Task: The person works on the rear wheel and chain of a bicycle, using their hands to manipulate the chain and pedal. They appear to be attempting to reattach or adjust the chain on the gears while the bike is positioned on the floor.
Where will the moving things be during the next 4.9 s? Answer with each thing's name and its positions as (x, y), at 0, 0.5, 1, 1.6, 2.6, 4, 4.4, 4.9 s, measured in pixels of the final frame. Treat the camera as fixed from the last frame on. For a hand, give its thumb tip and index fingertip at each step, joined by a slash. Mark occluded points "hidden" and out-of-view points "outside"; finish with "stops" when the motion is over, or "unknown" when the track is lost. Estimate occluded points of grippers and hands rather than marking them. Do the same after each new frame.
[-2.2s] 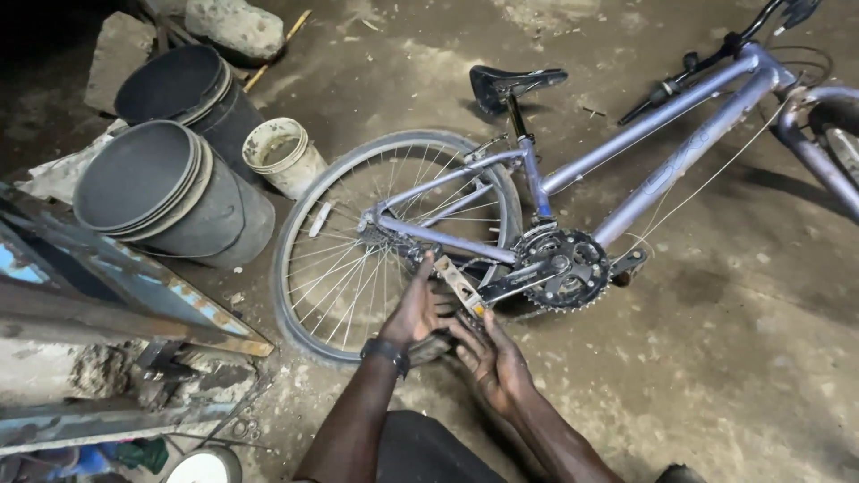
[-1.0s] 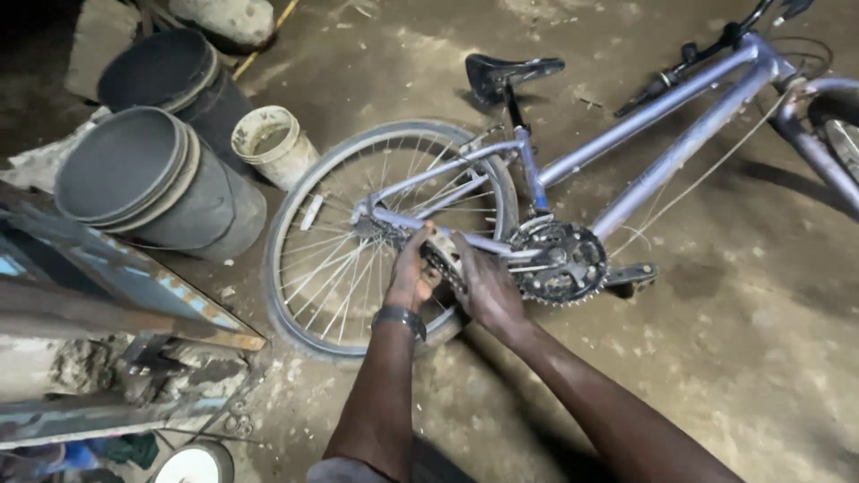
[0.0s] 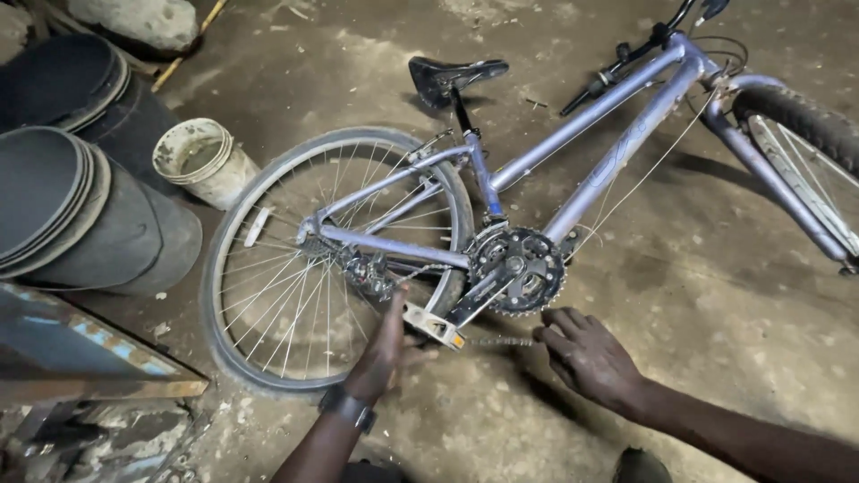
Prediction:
metal bicycle chain: (494, 339) (504, 326) (505, 324) (507, 325) (481, 311) (498, 295) (496, 267) (472, 251)
metal pedal with crank arm: (432, 325) (459, 302) (464, 318) (461, 325) (435, 240) (436, 235) (431, 233) (427, 263)
left hand: (398, 286)/(402, 289) (399, 284)/(405, 286) (399, 290)/(409, 295) (408, 306)/(432, 307) (385, 223)/(394, 251) (417, 249)/(419, 257) (424, 251)/(426, 264) (422, 277)/(417, 281)
right hand: (552, 353)/(534, 334) (566, 298)/(573, 302) (571, 266)/(561, 275) (561, 268)/(558, 272) (521, 316)/(532, 319) (570, 297)/(561, 303) (586, 242)/(580, 253) (519, 193)/(524, 192)

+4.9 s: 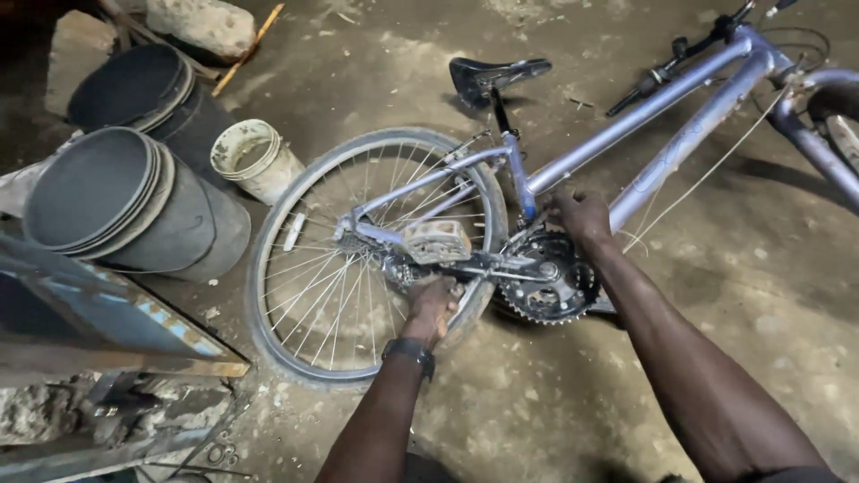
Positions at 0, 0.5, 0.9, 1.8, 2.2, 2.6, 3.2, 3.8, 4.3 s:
metal bicycle chain: (503, 255) (505, 261) (487, 290) (444, 326) (431, 309) (417, 269) (445, 256) (449, 240) (515, 259)
metal pedal with crank arm: (436, 241) (436, 241) (436, 241) (404, 299) (414, 293) (418, 287) (431, 294) stops
left hand: (452, 278)/(447, 281) (423, 295)/(425, 302) (423, 311)/(428, 311) (431, 328)/(429, 325) (403, 302)/(400, 301) (387, 260)/(384, 261) (390, 256)/(387, 253) (400, 238)/(406, 240) (424, 246)/(438, 257)
right hand: (555, 197)/(561, 196) (528, 221)/(534, 232) (518, 229)/(521, 242) (442, 320)/(446, 297) (440, 324)/(447, 314) (437, 291)/(439, 253) (449, 290)/(438, 247) (468, 252)/(460, 238) (580, 268)/(583, 251)

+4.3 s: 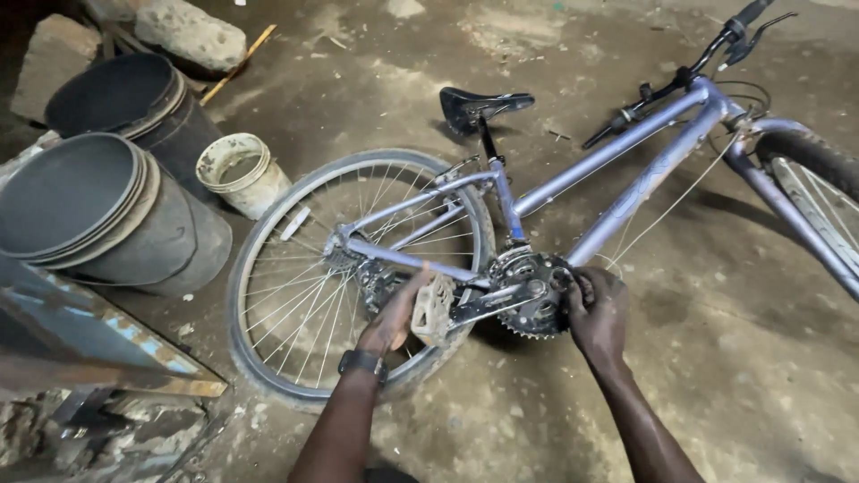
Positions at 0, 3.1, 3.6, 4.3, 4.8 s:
purple bicycle: (523, 237) (560, 178) (555, 188) (626, 160) (651, 183)
metal bicycle chain: (503, 279) (541, 256) stops
metal pedal with crank arm: (432, 309) (612, 321) (592, 315) (663, 296) (699, 336)
left hand: (425, 262)/(435, 273) (605, 335)/(614, 293) (597, 319)/(589, 282) (668, 300)/(659, 273) (713, 353)/(685, 309)
right hand: (572, 286)/(574, 270) (561, 181)/(563, 185) (537, 287)/(531, 282) (603, 266)/(601, 284) (659, 249)/(647, 258)

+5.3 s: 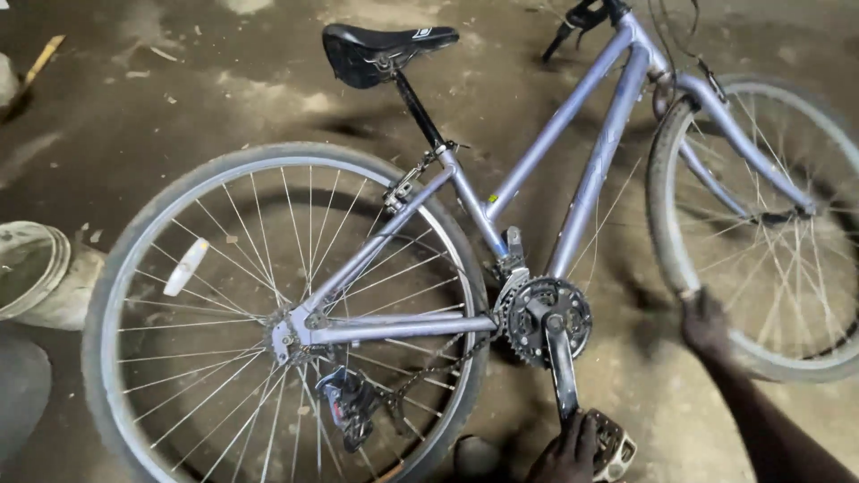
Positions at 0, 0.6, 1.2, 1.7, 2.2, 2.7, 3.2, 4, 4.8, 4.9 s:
purple bicycle: (507, 255) (521, 269) (512, 266) stops
metal bicycle chain: (429, 369) (429, 369) (429, 369) (424, 415) (410, 429) (412, 422) (432, 408) (451, 445) (459, 452) (458, 456)
metal pedal with crank arm: (601, 445) (660, 453) (624, 444) (640, 443) stops
rear derailleur: (349, 405) (349, 405) (349, 405) (349, 405) (349, 405) (349, 405) (349, 405) (334, 438) (363, 377) (371, 379)
left hand: (614, 457)/(592, 419) outside/(652, 423) (481, 451)/(479, 421) (396, 473)/(399, 460) outside (391, 462)/(384, 446) (395, 454)/(394, 440) (368, 455)/(355, 456) (386, 403)/(381, 404) (388, 405)/(380, 408)
right hand: (686, 306)/(686, 296) (618, 383)/(628, 375) (596, 428)/(604, 409) (463, 397)/(461, 389) (435, 382)/(420, 365) (440, 411)/(433, 395) (477, 365)/(490, 359) (498, 396)/(503, 408) (505, 407)/(505, 427) (507, 412)/(512, 420)

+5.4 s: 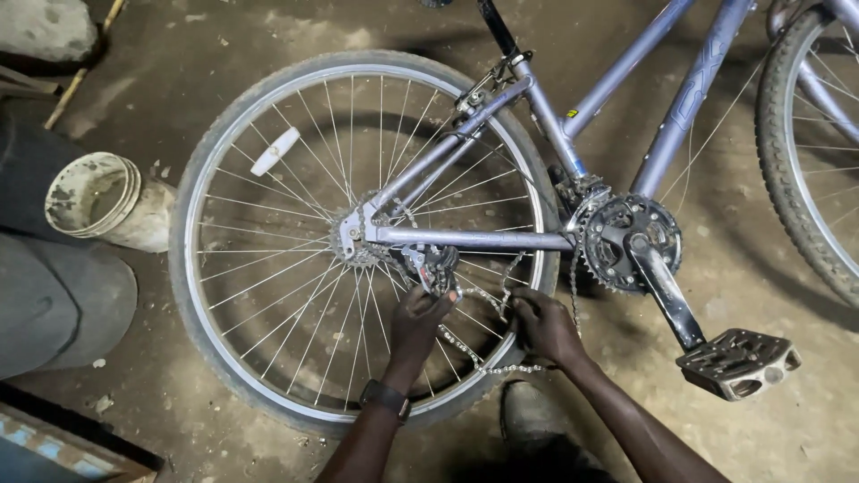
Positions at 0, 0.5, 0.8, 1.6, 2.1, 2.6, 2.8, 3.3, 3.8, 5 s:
metal bicycle chain: (497, 368) (495, 367) (490, 368) (504, 361) (513, 336) (497, 368) (498, 365) (489, 367) (520, 323) (540, 332)
rear derailleur: (432, 267) (429, 269) (427, 272) (430, 276) (449, 278) (458, 272) (460, 269) (461, 272) (485, 283) (515, 286)
left hand: (456, 294)/(437, 284) (457, 298)/(440, 289) (452, 303)/(437, 293) (497, 318)/(499, 318) (541, 343)/(536, 350) (418, 306)/(407, 301) (412, 296)/(396, 289) (393, 268)/(392, 277) (317, 225)/(336, 235) (477, 330)/(484, 311)
right hand: (513, 307)/(507, 299) (519, 307)/(513, 307) (509, 323)/(511, 314) (525, 302)/(520, 315) (538, 309)/(535, 308) (552, 304)/(535, 306) (548, 300)/(532, 305) (541, 318)/(538, 309) (570, 321)/(569, 317) (579, 329)/(559, 319)

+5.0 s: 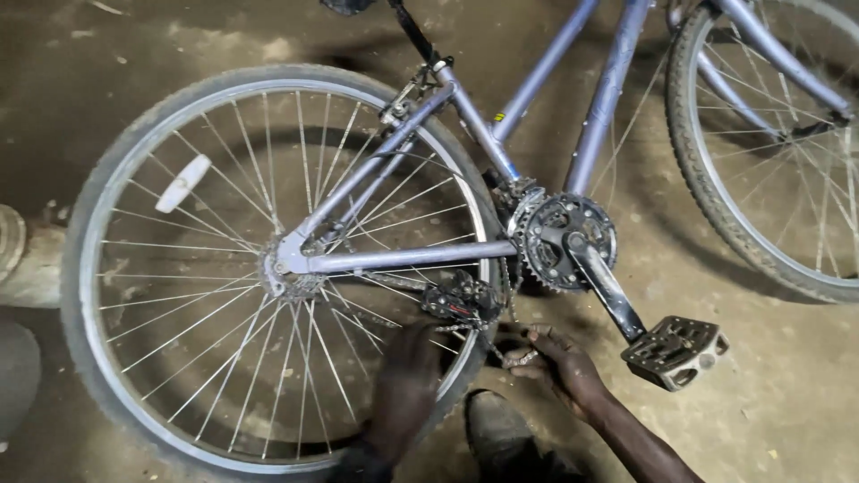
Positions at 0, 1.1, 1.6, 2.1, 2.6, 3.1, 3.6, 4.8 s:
metal bicycle chain: (490, 346) (502, 369) (509, 353) (534, 348) (486, 359) (501, 370) (501, 356) (499, 316)
rear derailleur: (459, 302) (466, 315) (469, 307) (498, 312) (462, 305) (467, 305) (467, 304) (446, 294)
left hand: (426, 353)/(431, 333) (477, 347)/(495, 333) (465, 350)/(474, 342) (391, 324)/(404, 307) (466, 317)/(446, 302) (498, 318)/(474, 304) (496, 317)/(466, 293) (461, 313)/(440, 298)
right hand: (528, 337)/(507, 328) (511, 351)/(486, 342) (523, 342)/(511, 340) (553, 342)/(545, 348) (501, 347)/(487, 341) (527, 335)/(502, 345) (502, 293)/(499, 296) (533, 264)/(531, 274)

